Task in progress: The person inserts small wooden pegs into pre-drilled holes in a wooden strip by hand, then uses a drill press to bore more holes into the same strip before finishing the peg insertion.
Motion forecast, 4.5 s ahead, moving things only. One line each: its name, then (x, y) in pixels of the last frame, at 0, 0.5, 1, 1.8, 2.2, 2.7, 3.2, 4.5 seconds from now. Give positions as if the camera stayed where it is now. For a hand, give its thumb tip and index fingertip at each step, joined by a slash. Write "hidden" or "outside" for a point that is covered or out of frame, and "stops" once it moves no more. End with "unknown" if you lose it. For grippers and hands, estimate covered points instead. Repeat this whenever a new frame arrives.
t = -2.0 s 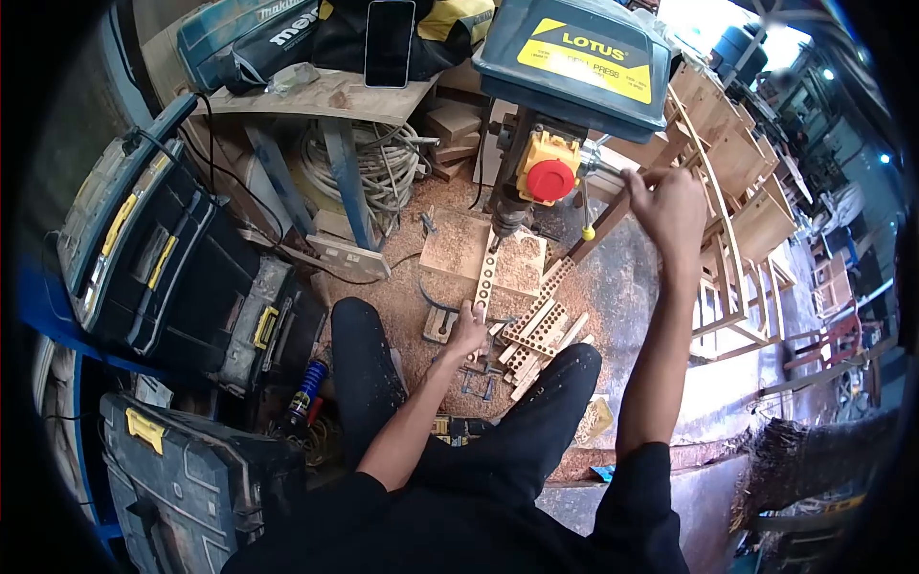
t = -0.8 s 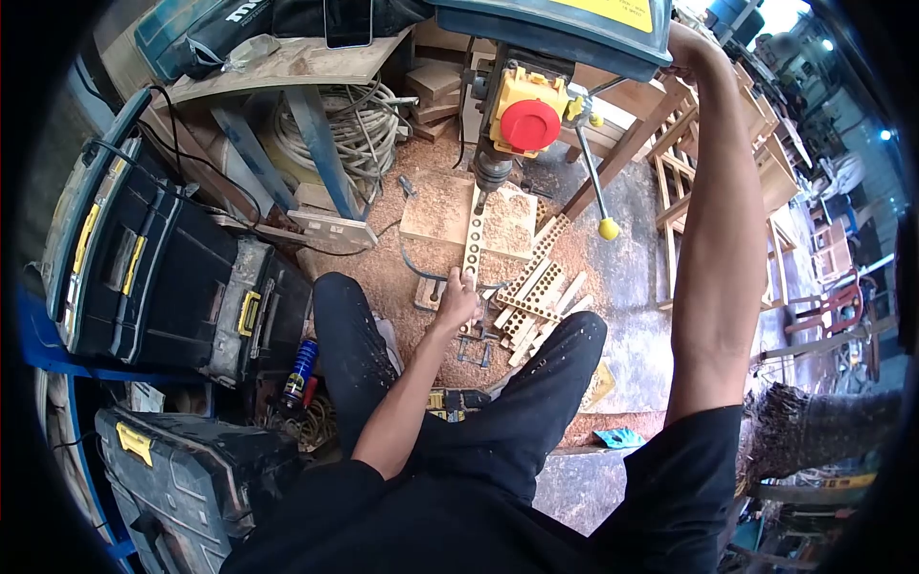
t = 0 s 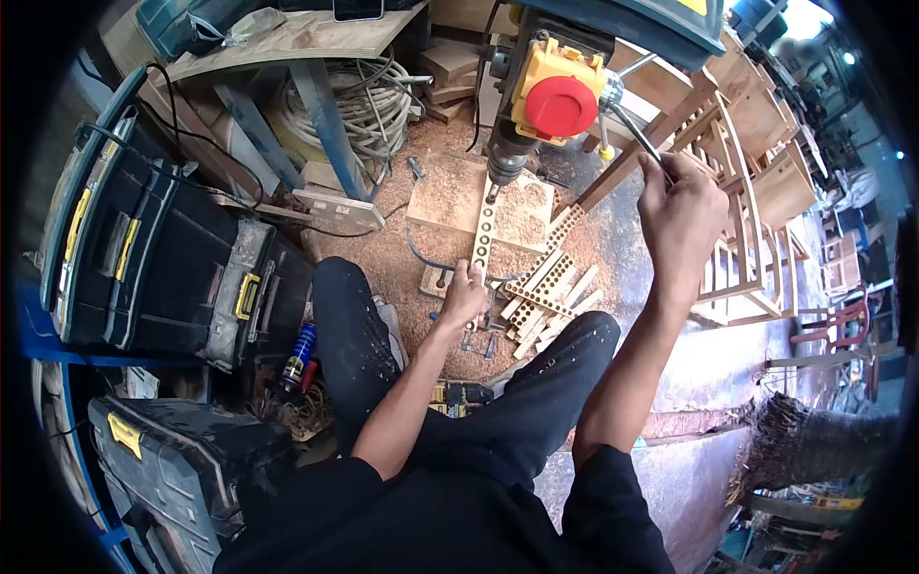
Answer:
long wooden strip with a row of holes: (481, 250) (480, 249) (479, 254) (479, 254) (479, 253) (478, 257) (477, 259) (476, 268)
left hand: (477, 265)/(478, 270) (473, 269)/(471, 269) (470, 279)/(470, 284) (473, 281)/(471, 284) (473, 283)/(468, 283) (473, 283)/(472, 286) (472, 282)/(468, 282) (471, 294)/(469, 295)
right hand: (650, 160)/(661, 165) (647, 135)/(673, 150) (681, 46)/(688, 56) (671, 92)/(690, 93) (667, 116)/(679, 120) (652, 150)/(664, 148) (654, 157)/(659, 158) (672, 84)/(691, 88)

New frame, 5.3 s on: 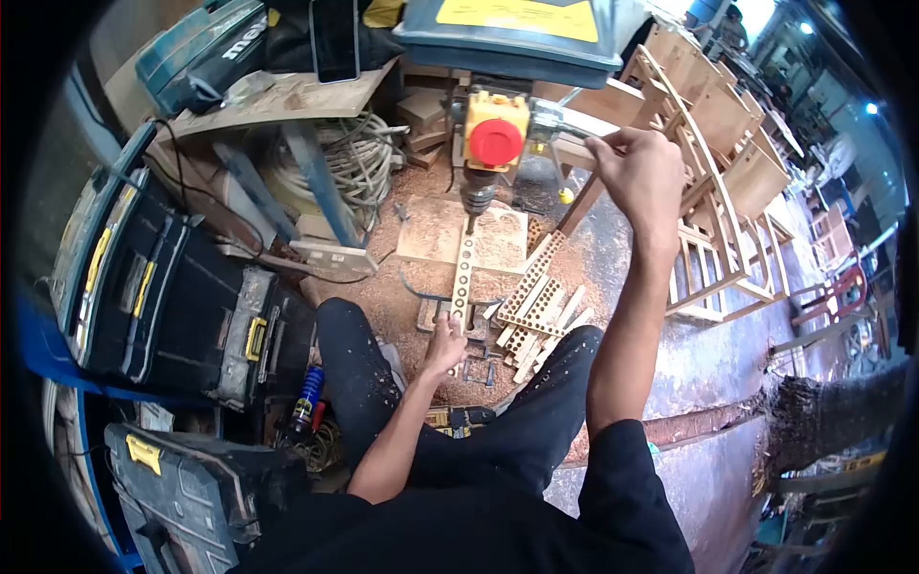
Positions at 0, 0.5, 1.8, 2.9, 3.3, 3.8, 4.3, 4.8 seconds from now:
long wooden strip with a row of holes: (461, 293) (461, 297) (426, 286) (427, 285) (494, 293) (454, 295) (523, 269) (454, 292)
left hand: (456, 323)/(453, 319) (459, 314)/(462, 321) (416, 298)/(420, 304) (431, 303)/(428, 313) (511, 309)/(506, 314) (455, 309)/(454, 325) (546, 278)/(538, 287) (454, 312)/(457, 323)
right hand: (591, 147)/(604, 146) (599, 97)/(610, 95) (600, 79)/(616, 77) (597, 38)/(607, 45) (608, 79)/(622, 78) (599, 132)/(611, 131) (605, 82)/(618, 71) (597, 122)/(623, 130)

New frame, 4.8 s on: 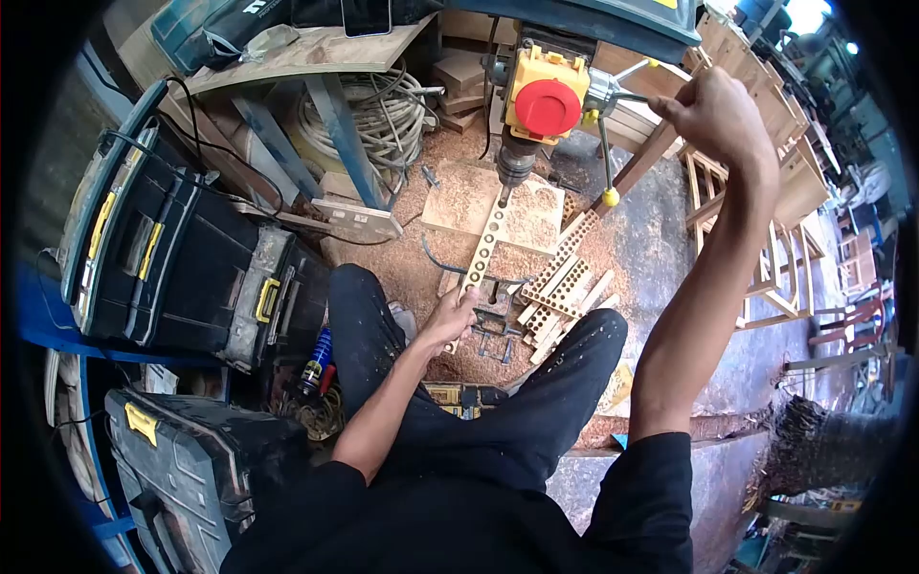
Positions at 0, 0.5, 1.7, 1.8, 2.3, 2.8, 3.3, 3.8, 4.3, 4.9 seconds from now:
left hand: (477, 290)/(479, 302) (486, 293)/(483, 306) (482, 296)/(484, 307) (481, 305)/(483, 313) stops
right hand: (659, 102)/(687, 116) (656, 139)/(672, 160) (670, 46)/(676, 57) (668, 46)/(673, 54) (671, 46)/(685, 50) (659, 60)/(674, 55) (661, 64)/(675, 58) (661, 60)/(675, 59) (666, 74)/(683, 58) (671, 86)/(701, 78)

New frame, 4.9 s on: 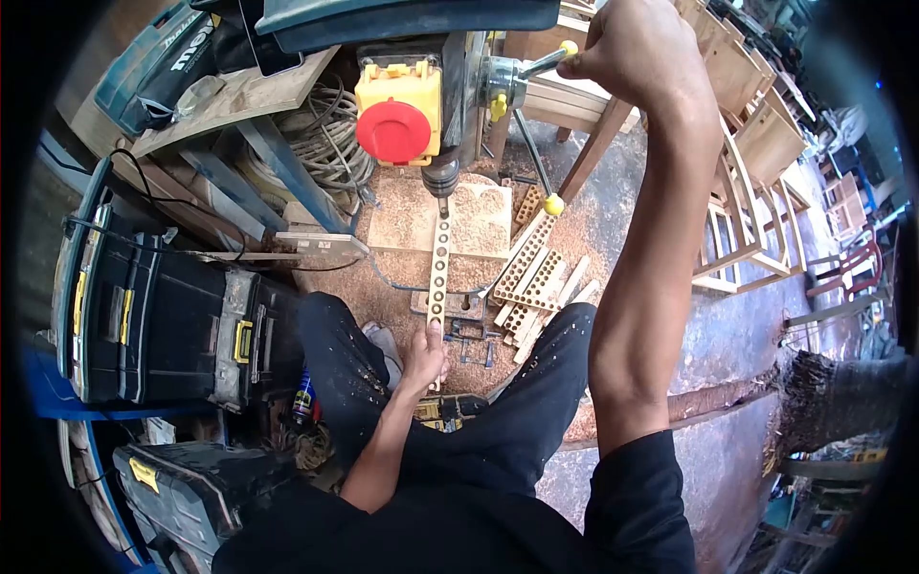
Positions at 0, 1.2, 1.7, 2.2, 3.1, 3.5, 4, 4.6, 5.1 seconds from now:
long wooden strip with a row of holes: (438, 291) (440, 289) (412, 298) (472, 340) (533, 327) (531, 321) (515, 319) (479, 318) (478, 359)
smartphone: (273, 36) (273, 36) (273, 36) (259, 37) (235, 41) (246, 57) (261, 79) stops
left hand: (436, 322)/(440, 334) (437, 323)/(441, 331) (411, 332)/(416, 336) (472, 388)/(480, 381) (268, 45)/(256, 32) (240, 99)/(250, 75) (345, 235)/(348, 232) (442, 362)/(443, 357) (462, 384)/(458, 369)
right hand: (575, 57)/(613, 38) (572, 80)/(593, 100) (549, 37)/(546, 58) (467, 368)/(470, 350) (511, 335)/(516, 333) (512, 335)/(517, 333) (518, 323)/(497, 328) (607, 293)/(609, 281) (376, 142)/(448, 116)

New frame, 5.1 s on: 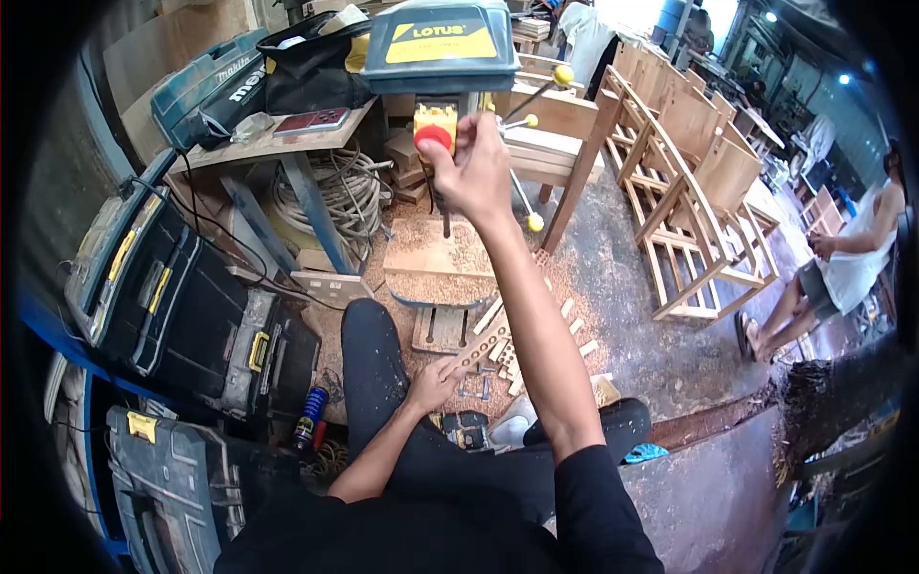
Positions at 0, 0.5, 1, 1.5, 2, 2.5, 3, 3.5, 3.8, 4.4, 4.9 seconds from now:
long wooden strip with a row of holes: (477, 352) (585, 334) (670, 387) (707, 383) (673, 381) (687, 345) (559, 285) (444, 324) (461, 309) (669, 310) (697, 359)
thin metal pick: hidden hidden hidden hidden hidden hidden hidden (478, 307) (495, 315) (661, 329) (691, 380)
left hand: (464, 371)/(460, 363) (554, 389)/(565, 391) (674, 359)/(676, 381) (719, 361)/(717, 376) (680, 375)/(679, 386) (686, 351)/(682, 351) (546, 282)/(569, 302) (430, 320)/(454, 334) (448, 302)/(473, 315) (670, 294)/(683, 309) (694, 353)/(697, 370)
right hand: (425, 144)/(462, 135) (619, 369)/(629, 358) (678, 393)/(664, 384) (699, 403)/(690, 394) (675, 411)/(662, 408) (660, 409)/(657, 404) (523, 316)/(528, 308) (482, 311)/(487, 312) (501, 320)/(492, 315) (665, 350)/(668, 330) (692, 386)/(693, 382)

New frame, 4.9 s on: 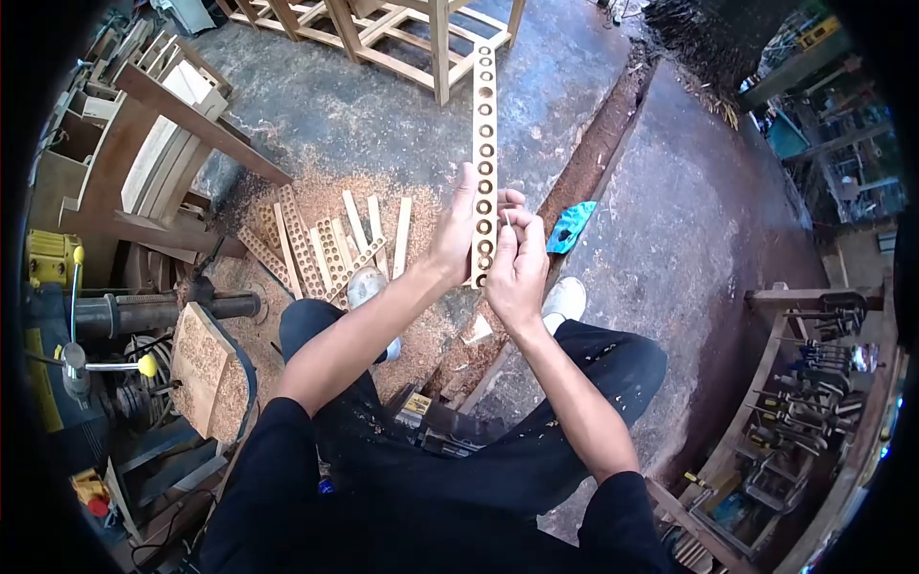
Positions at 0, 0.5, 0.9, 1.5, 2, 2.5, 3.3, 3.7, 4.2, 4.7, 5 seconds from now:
long wooden strip with a row of holes: (485, 169) (431, 115) (437, 119) (425, 96) (384, 111) (387, 102) (411, 116) (389, 114) (411, 120) stops
thin metal pick: (501, 220) (461, 220) (460, 228) (473, 212) (463, 216) (439, 219) (393, 225) (397, 224) (414, 239) (419, 232) (431, 239)
left hand: (468, 173)/(503, 179) (443, 135)/(461, 136) (465, 145)/(468, 139) (446, 136)/(462, 115) (409, 140)/(431, 114) (376, 121)/(417, 117) (385, 142)/(418, 146) (371, 142)/(404, 142) (396, 152)/(417, 156) (392, 153)/(415, 155) (398, 157)/(411, 161)
right hand: (511, 227)/(507, 216) (478, 234)/(478, 224) (473, 237)/(480, 238) (468, 219)/(478, 221) (464, 218)/(462, 227) (469, 241)/(471, 245) (419, 242)/(412, 233) (407, 228)/(413, 223) (427, 238)/(411, 225) (422, 231)/(414, 213) (431, 238)/(418, 229)

